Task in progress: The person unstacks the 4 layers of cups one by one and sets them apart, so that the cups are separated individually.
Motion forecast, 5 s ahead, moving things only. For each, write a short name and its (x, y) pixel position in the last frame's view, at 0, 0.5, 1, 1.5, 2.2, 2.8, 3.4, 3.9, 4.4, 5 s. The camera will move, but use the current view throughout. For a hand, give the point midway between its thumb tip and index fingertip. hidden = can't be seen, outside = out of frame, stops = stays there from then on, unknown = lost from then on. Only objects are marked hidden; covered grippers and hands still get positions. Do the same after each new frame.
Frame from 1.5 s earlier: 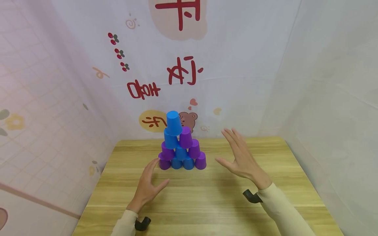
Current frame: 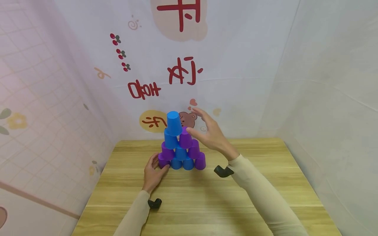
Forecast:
blue plastic cup: (174, 123) (174, 123) (174, 123) (174, 123) (175, 120) (184, 118) (203, 116) (218, 119) (224, 132) (226, 147)
right hand: (189, 118) (182, 115) (175, 116) (172, 118) (173, 115) (183, 112) (204, 110) (219, 115) (225, 128) (228, 144)

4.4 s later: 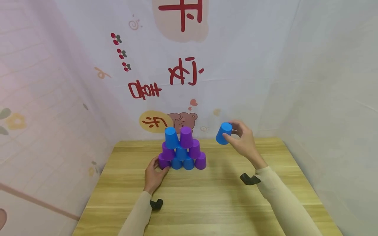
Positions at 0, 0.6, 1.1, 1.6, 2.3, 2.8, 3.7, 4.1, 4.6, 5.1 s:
blue plastic cup: (224, 133) (226, 148) (227, 154) stops
right hand: (226, 130) (229, 146) (229, 151) (228, 153) (228, 151) (230, 148) (219, 136) (210, 133) (195, 131) (187, 130)

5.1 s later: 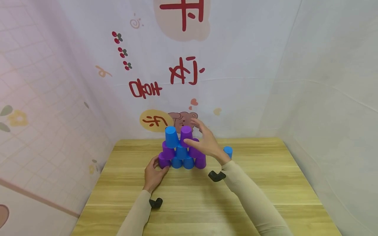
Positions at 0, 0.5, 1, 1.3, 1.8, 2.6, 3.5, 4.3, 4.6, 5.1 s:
purple plastic cup: (187, 136) (186, 136) (186, 137) (188, 135) (193, 133) (206, 134) (233, 138) (243, 142) (241, 146) (239, 153)
right hand: (187, 130) (185, 132) (185, 133) (187, 131) (192, 129) (208, 131) (237, 135) (247, 139) (246, 144) (243, 151)

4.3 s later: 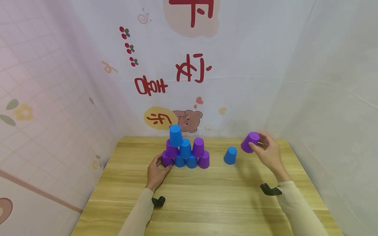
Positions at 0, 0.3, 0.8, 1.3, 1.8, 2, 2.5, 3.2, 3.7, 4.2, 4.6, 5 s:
purple plastic cup: (250, 142) (248, 146) (245, 153) (243, 156) stops
right hand: (253, 139) (251, 144) (248, 151) (246, 154) (245, 155) (245, 155) (245, 153) (246, 147) (237, 139) (222, 134) (208, 130) (196, 128)

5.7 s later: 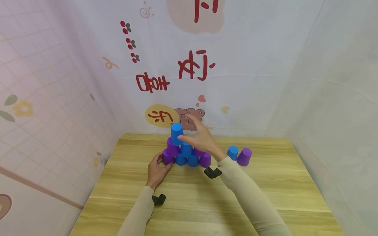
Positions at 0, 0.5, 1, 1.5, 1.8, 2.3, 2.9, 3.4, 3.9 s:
blue plastic cup: (177, 134) (177, 134) (178, 133) (178, 133) (179, 133) (186, 132) (203, 129) (223, 129) (243, 134)
right hand: (181, 126) (177, 127) (176, 129) (176, 129) (178, 129) (185, 128) (203, 126) (225, 125) (246, 130)

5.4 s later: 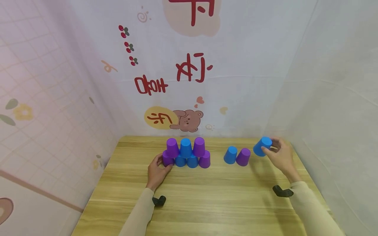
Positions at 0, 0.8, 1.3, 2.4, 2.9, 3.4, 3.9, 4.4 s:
blue plastic cup: (262, 147) (259, 156) (257, 158) stops
right hand: (267, 144) (263, 154) (261, 156) (259, 158) (261, 154) (265, 147) (253, 142) (231, 138)

